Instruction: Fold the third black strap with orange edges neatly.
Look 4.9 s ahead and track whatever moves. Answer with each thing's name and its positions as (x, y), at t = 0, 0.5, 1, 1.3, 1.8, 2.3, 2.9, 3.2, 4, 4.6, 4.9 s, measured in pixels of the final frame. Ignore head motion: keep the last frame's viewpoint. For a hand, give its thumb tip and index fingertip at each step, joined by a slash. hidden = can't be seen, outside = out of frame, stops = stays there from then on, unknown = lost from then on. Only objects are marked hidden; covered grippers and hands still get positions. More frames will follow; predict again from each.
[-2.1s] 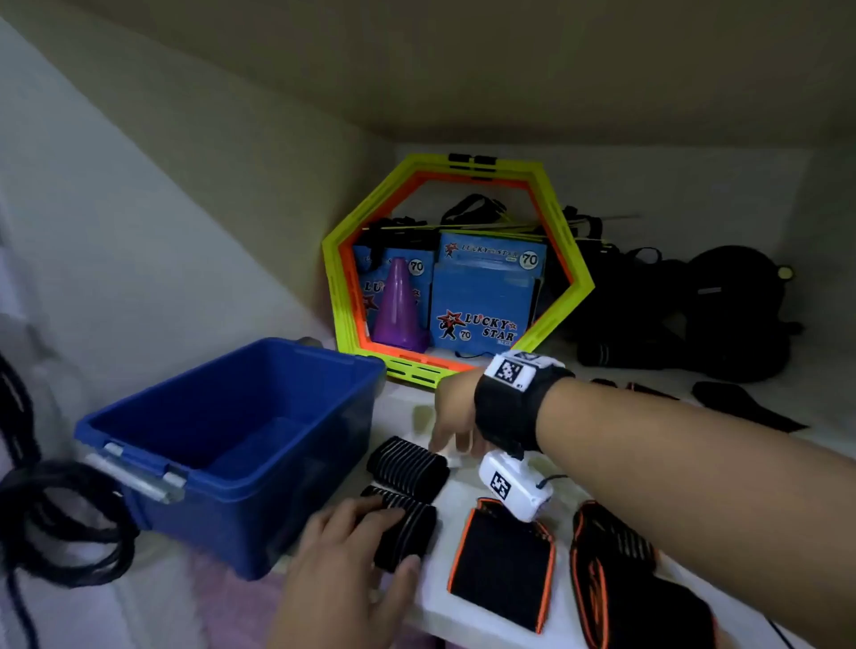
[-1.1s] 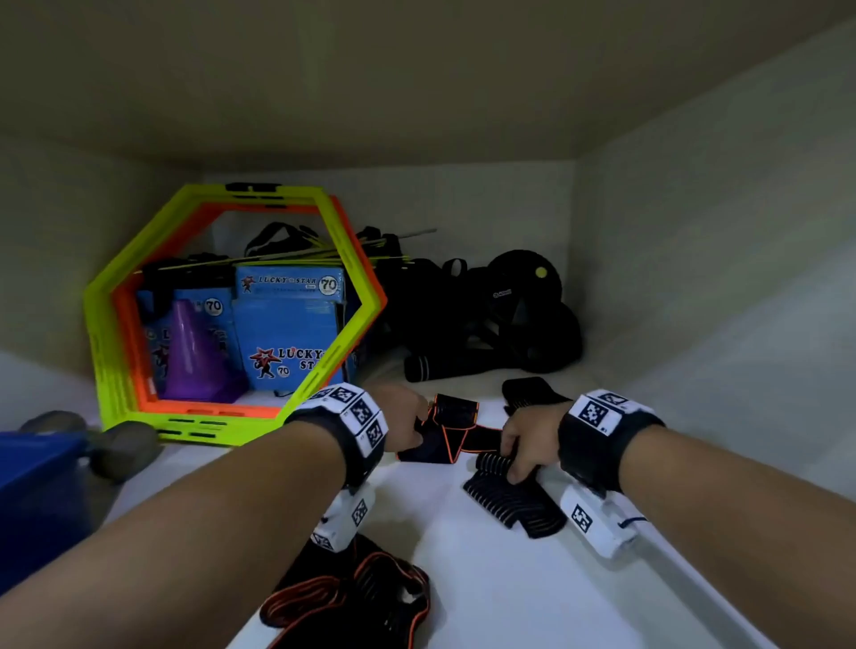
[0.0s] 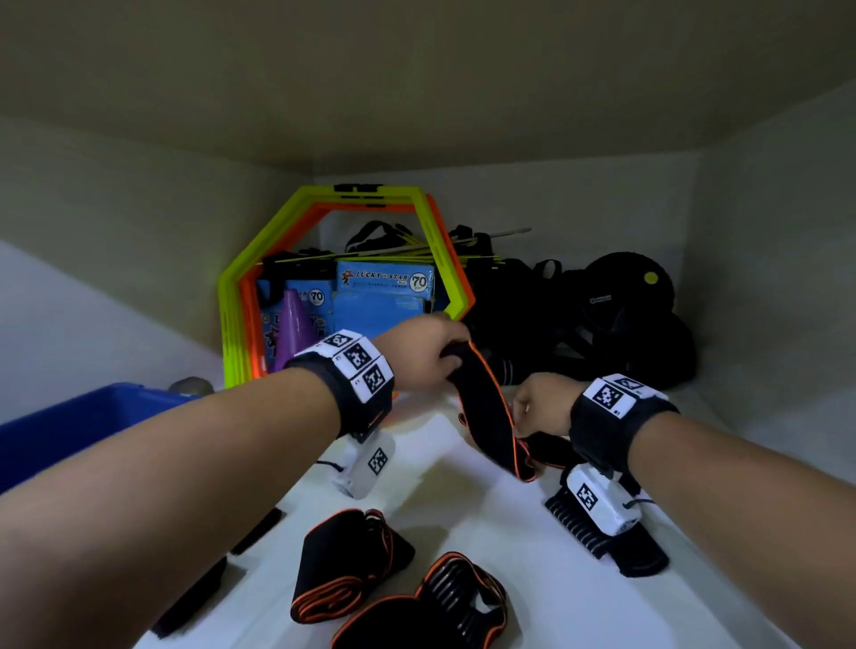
black strap with orange edges: (490, 412) (521, 337) (674, 391) (768, 448) (789, 461) (760, 393) (740, 546) (643, 577) outside outside outside
left hand: (459, 357)/(463, 350) (461, 257)/(459, 242) (642, 353)/(632, 355) (649, 475)/(626, 469) (626, 285)/(658, 284) (708, 196)/(730, 191) (762, 247)/(700, 253) (755, 223)/(677, 254) outside (790, 497)/(779, 429) (733, 500)/(779, 501)
right hand: (514, 434)/(526, 428) (576, 421)/(576, 416) (748, 348)/(738, 364) (811, 350)/(810, 366) (794, 334)/(787, 336) outside outside/(840, 248) (782, 397)/outside outside outside outside

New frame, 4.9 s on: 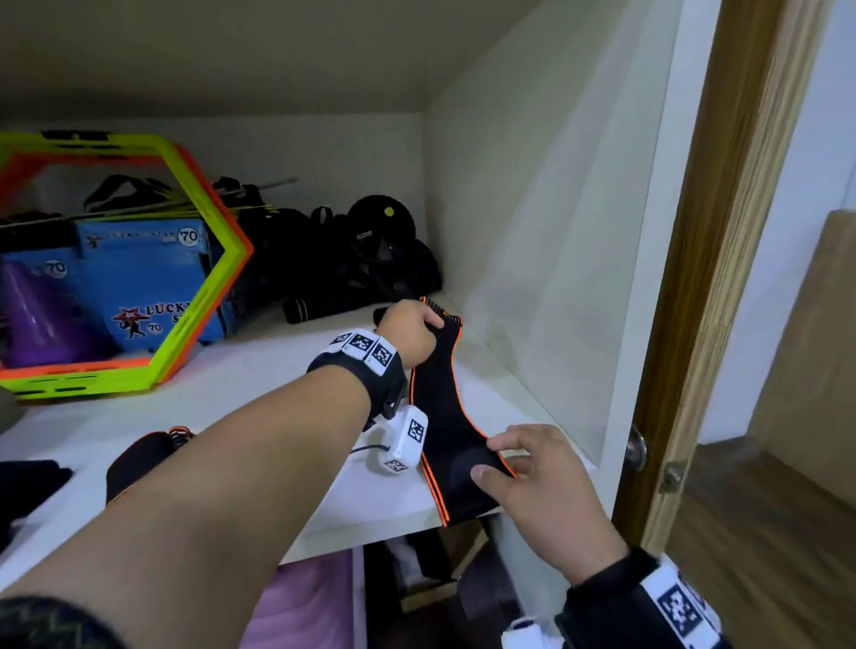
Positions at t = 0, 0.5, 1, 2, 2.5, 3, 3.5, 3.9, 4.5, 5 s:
black strap with orange edges: (447, 418) (461, 407) (463, 404) (460, 407) (454, 411) (445, 409) (444, 407) (443, 409) (442, 402) (443, 397)
left hand: (427, 335)/(446, 328) (440, 366)/(458, 370) (415, 466)/(441, 438) (435, 450)/(433, 481) (435, 449)/(429, 487) (434, 458)/(432, 453) (429, 451)/(433, 436) (419, 483)/(435, 452) (443, 459)/(442, 458) (428, 429)/(409, 464)
right hand: (474, 471)/(483, 450) (484, 467)/(490, 442) (491, 474)/(489, 442) (503, 446)/(518, 474) (492, 431)/(517, 469) (479, 437)/(485, 448) (478, 437)/(476, 429) (475, 446)/(501, 468) (475, 463)/(466, 435) (474, 415)/(505, 442)

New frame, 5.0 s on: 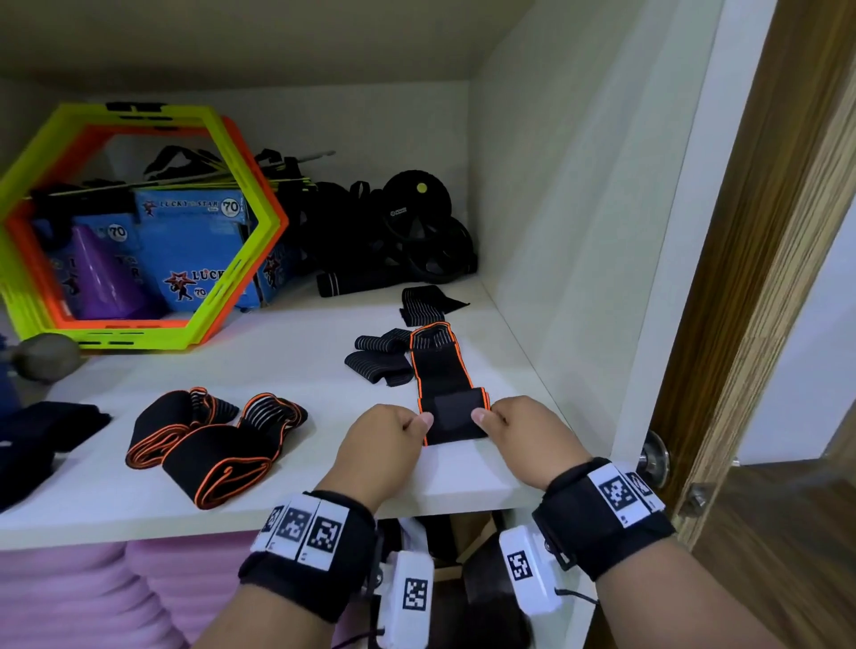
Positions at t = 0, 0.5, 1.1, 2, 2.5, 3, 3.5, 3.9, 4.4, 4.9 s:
black strap with orange edges: (444, 385) (454, 389) (459, 385) (460, 398) (459, 389) (466, 418) (410, 432) (298, 479) (245, 450) (275, 407)
folded black strap with orange edges: (169, 424) (169, 424) (169, 424) (169, 424) (169, 424) (169, 424) (169, 424) (189, 422) (125, 448) (80, 429)
left hand: (426, 416)/(400, 449) (434, 414)/(412, 445) (409, 428)/(437, 398) (451, 408)/(438, 384) (450, 414)/(443, 395) (441, 399)/(412, 427) (327, 392)/(339, 401) (189, 401)/(196, 398) (155, 412)/(132, 425) (154, 474)/(183, 441)
right hand: (476, 407)/(505, 439) (479, 416)/(500, 429) (463, 442)/(475, 418) (489, 412)/(488, 391) (472, 411)/(492, 430) (467, 393)/(499, 419) (435, 437)/(431, 411) (310, 482)/(327, 449) (259, 451)/(277, 433) (292, 411)/(307, 384)

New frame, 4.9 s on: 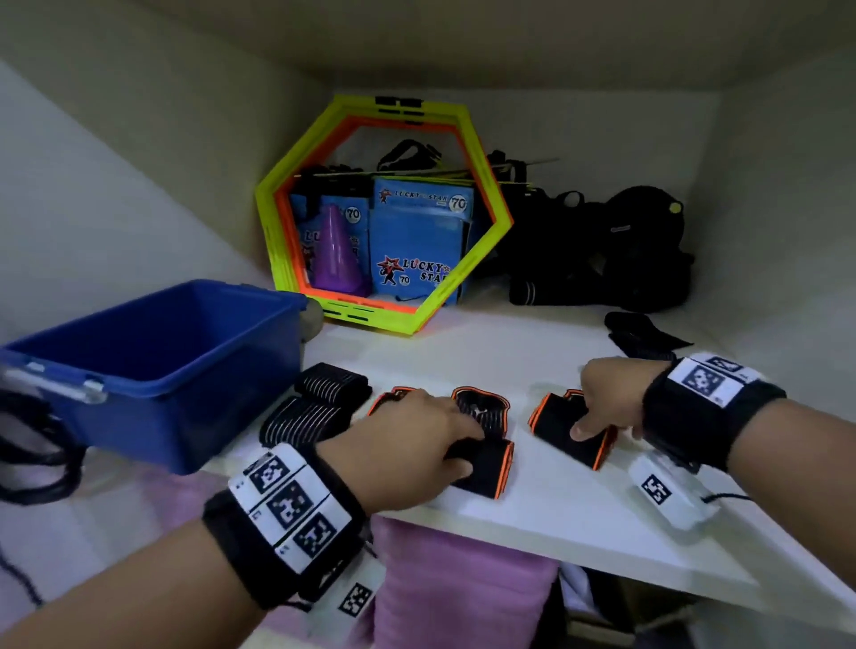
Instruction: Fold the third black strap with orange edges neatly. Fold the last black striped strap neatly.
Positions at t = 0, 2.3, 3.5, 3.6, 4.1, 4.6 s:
black strap with orange edges: (568, 428) (451, 368) (451, 368) hidden hidden hidden
folded black strap with orange edges: (479, 452) (516, 407) stops
black striped strap: hidden (649, 416) (677, 396) (667, 385) (677, 343) (683, 324)
black striped strap: (642, 335) (635, 334) (634, 351) (649, 345) (668, 321) (671, 317)
left hand: (466, 470)/(477, 440) (638, 397)/(606, 392) (625, 325)/(641, 323) (626, 297)/(640, 294) (638, 242)/(659, 240) (649, 225)/(673, 220)
right hand: (576, 435)/(609, 411) (693, 362)/(692, 345) (661, 335)/(654, 338) (679, 295)/(660, 298) (686, 270)/(673, 248) (694, 234)/(718, 212)

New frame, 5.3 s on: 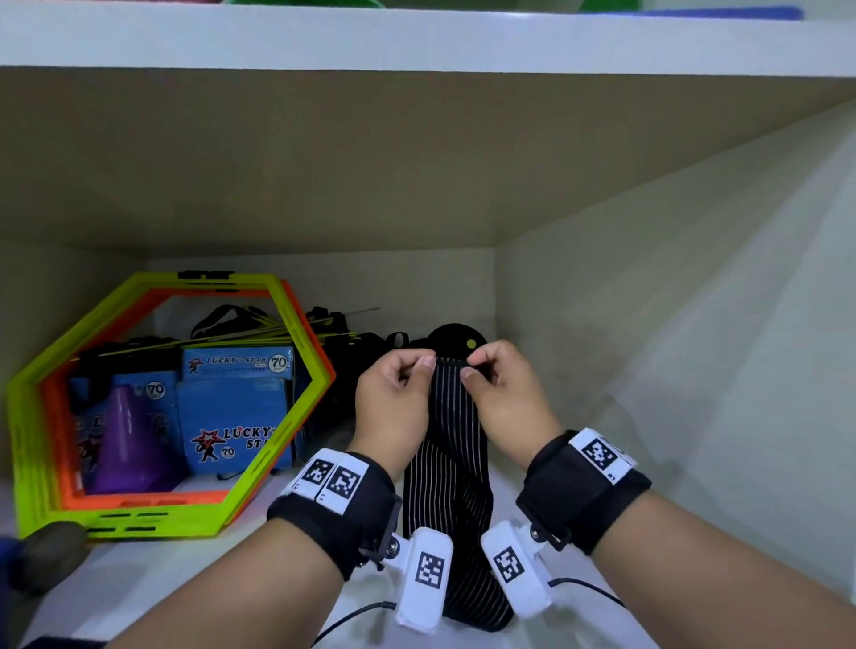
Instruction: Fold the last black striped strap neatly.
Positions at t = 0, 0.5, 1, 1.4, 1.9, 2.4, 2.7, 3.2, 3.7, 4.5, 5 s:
black striped strap: (433, 495) (450, 475) (449, 474) (435, 447) (460, 530) (498, 546) (474, 601) (473, 609) (466, 620) outside (477, 644)
black striped strap: (465, 475) (469, 442) (476, 454) (450, 423) (490, 522) (527, 548) (523, 586) (537, 609) (525, 620) (494, 648) (488, 636)
left hand: (423, 355)/(434, 355) (420, 292)/(423, 304) (440, 341)/(454, 311) (405, 317)/(411, 285) (412, 373)/(409, 350) (434, 411)/(436, 392) (454, 454)/(456, 429) (455, 458)/(459, 461) (452, 614)/(449, 624) outside outside/(469, 641)
right hand: (459, 368)/(467, 365) (451, 352)/(467, 336) (474, 354)/(488, 335) (425, 486)/(430, 457) (508, 595)/(495, 528) (576, 608)/(553, 560) outside/(551, 619) (576, 635)/(562, 606) outside/(553, 628) outside (501, 513)/(512, 514)

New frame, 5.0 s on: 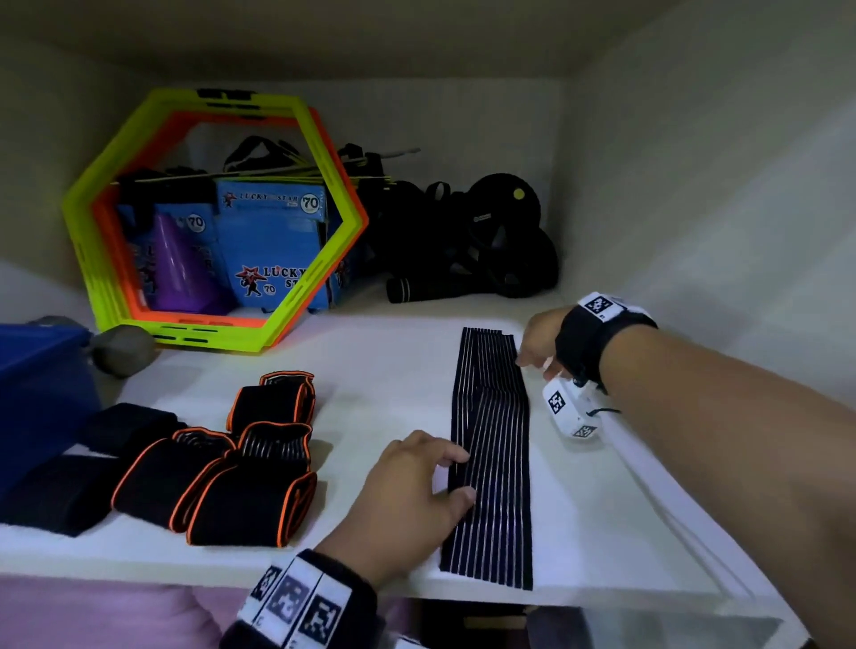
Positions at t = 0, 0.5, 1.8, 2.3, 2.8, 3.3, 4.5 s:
black striped strap: (479, 455) (485, 449) (479, 442) (479, 445) (478, 469) (479, 477) (475, 476)
black striped strap: (492, 455) (494, 459) (484, 443) (484, 443) (482, 465) stops
left hand: (475, 486)/(472, 454) (475, 492)/(474, 461) (466, 478)/(463, 457) (463, 476)/(468, 469) (469, 604)/(474, 522) (451, 519)/(442, 544) (463, 565)/(465, 565)
right hand: (523, 362)/(534, 364) (486, 357)/(511, 346) (497, 322)/(496, 320) (507, 401)/(513, 399) (501, 616)/(487, 517) (506, 531)/(505, 503) (501, 544)/(490, 553)

